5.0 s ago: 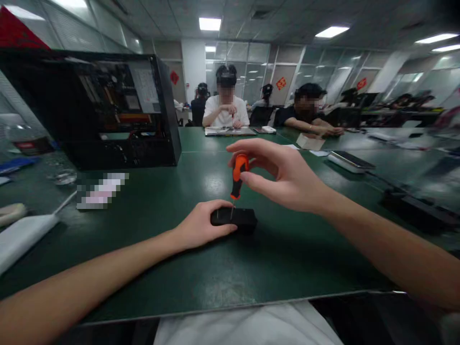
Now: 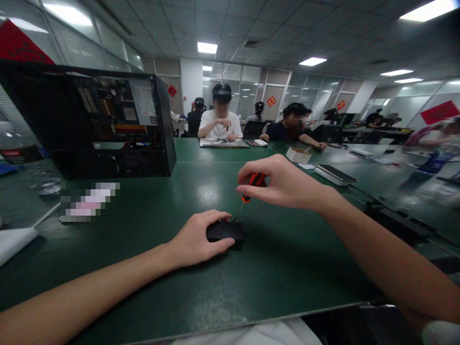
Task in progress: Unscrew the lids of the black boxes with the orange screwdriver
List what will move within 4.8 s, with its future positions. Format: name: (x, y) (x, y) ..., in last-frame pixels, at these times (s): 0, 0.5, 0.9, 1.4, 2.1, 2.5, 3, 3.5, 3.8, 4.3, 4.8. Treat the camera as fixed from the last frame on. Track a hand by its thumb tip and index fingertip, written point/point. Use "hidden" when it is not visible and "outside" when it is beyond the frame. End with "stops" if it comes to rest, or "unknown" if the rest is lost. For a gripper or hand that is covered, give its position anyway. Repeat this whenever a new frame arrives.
orange and black screwdriver: (248, 194) (278, 208) (275, 212) (278, 210) (276, 213) (278, 209) (276, 208) (268, 205) (254, 219) (267, 218) (260, 221)
right hand: (240, 191)/(241, 187) (277, 219)/(278, 225) (274, 221)/(275, 227) (276, 219)/(278, 224) (276, 221)/(277, 227) (279, 218)/(276, 222) (276, 218)/(276, 221) (265, 218)/(271, 217) (252, 223)/(267, 221) (266, 228)/(280, 227) (255, 234)/(266, 235)

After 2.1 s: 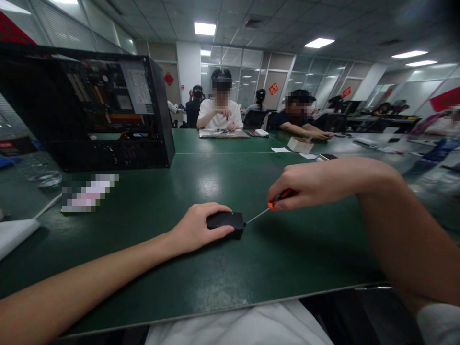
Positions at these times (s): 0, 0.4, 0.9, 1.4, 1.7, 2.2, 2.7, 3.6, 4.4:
orange and black screwdriver: (276, 200) (278, 197) (277, 196) (268, 194) (254, 208) (267, 206) (259, 209) (251, 210) (256, 204)
left hand: (234, 229)/(234, 215) (233, 230)/(234, 215) (232, 229)/(234, 215) (232, 230)/(233, 215) (232, 232)/(234, 218) (233, 231)/(234, 217) (230, 231)/(232, 208) (225, 231)/(224, 216) (226, 230)/(225, 216)
right hand: (276, 208)/(277, 215) (279, 206)/(276, 210) (276, 205)/(276, 209) (265, 206)/(271, 205) (252, 211)/(266, 209) (265, 216)/(279, 215) (254, 222)/(266, 223) (246, 221)/(251, 220) (252, 214)/(254, 212)

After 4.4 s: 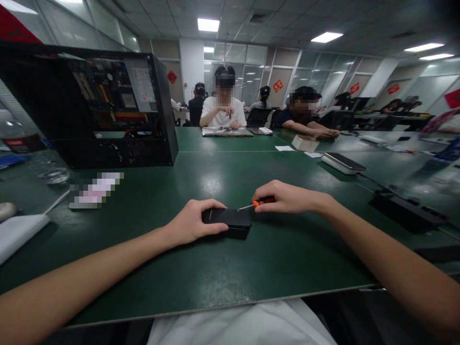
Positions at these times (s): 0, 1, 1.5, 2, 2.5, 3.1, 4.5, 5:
orange and black screwdriver: (259, 202) (244, 208) (254, 203) (248, 200) (247, 199) (233, 195) stops
black box base with green circuit board: (232, 233) (231, 232) (228, 225) (228, 225) (228, 225) (225, 223) (350, 183) (356, 181)
flat black box lid: (228, 217) (227, 217) (226, 209) (219, 195) (213, 200) (213, 204) (217, 201) (226, 211)
left hand: (229, 228)/(228, 214) (228, 227)/(228, 212) (227, 218)/(226, 205) (218, 195)/(215, 207) (214, 197)/(213, 194) (211, 200)/(209, 203) (217, 201)/(216, 198) (221, 210)/(223, 211)
right hand: (255, 212)/(257, 210) (246, 215)/(234, 212) (256, 209)/(251, 207) (249, 206)/(245, 205) (248, 205)/(246, 203) (232, 238)/(224, 209) (346, 173)/(356, 176) (268, 172)/(263, 170)

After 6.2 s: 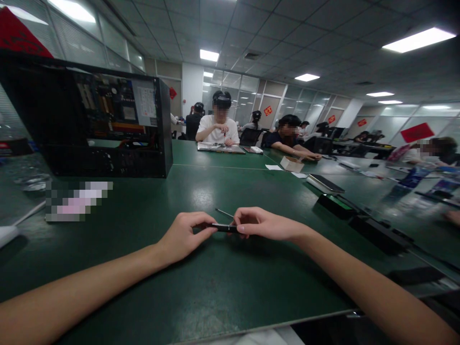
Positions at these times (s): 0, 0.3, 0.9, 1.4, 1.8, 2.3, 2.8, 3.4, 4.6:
flat black box lid: (224, 228) (224, 232) (228, 233) (268, 191) (337, 200) (335, 201) stops
left hand: (215, 229)/(218, 230) (215, 231)/(217, 234) (215, 232)/(218, 234) (218, 231)/(221, 219) (216, 232)/(222, 230) (215, 234)/(222, 236) (215, 235)/(222, 238) (216, 239)/(222, 242) (217, 242)/(222, 245)
right hand: (236, 231)/(238, 231) (234, 235)/(236, 235) (234, 234)/(236, 235) (273, 195)/(267, 192) (338, 196)/(339, 197) (336, 200)/(335, 198) (332, 199)/(333, 198) (332, 202)/(333, 200) (345, 202)/(334, 199)

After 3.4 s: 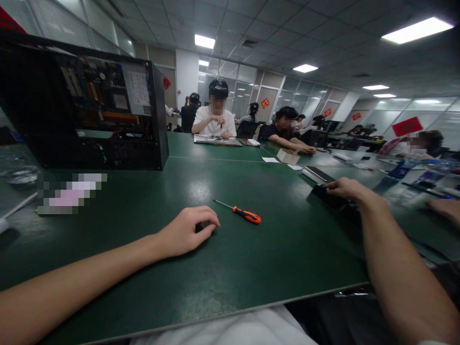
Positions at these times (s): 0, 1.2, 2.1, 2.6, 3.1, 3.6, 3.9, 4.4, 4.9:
black box with lid: (369, 219) (369, 219) (369, 219) (363, 218) (274, 224) (218, 227) (218, 225) (219, 224) (220, 222)
left hand: (213, 228)/(219, 231) (215, 231)/(220, 234) (215, 231)/(220, 234) (215, 230)/(220, 233) (214, 230)/(220, 231) (211, 215)/(219, 214) (209, 213)/(218, 215) (210, 214)/(219, 215) (218, 224)/(222, 214)
right hand: (326, 193)/(327, 191) (337, 192)/(327, 190) (363, 191)/(357, 191) (356, 218)/(367, 219) unknown

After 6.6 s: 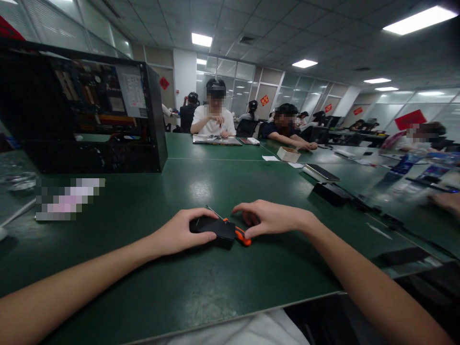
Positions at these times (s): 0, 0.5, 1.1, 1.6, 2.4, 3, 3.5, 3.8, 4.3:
orange and black screwdriver: (236, 230) (245, 202) (227, 200) (230, 200) (227, 206) (227, 207) (226, 208) (226, 207) (223, 206)
left hand: (216, 237)/(220, 222) (216, 239)/(219, 221) (224, 239)/(224, 225) (225, 239)/(225, 225) (225, 239)/(225, 224) (226, 239)/(225, 224) stops
right hand: (244, 239)/(233, 216) (246, 194)/(247, 195) (221, 181)/(226, 188) (226, 184)/(230, 191) (223, 196)/(228, 198) (223, 196)/(228, 198) (223, 195)/(227, 198) (222, 193)/(227, 197) (226, 203)/(226, 210)

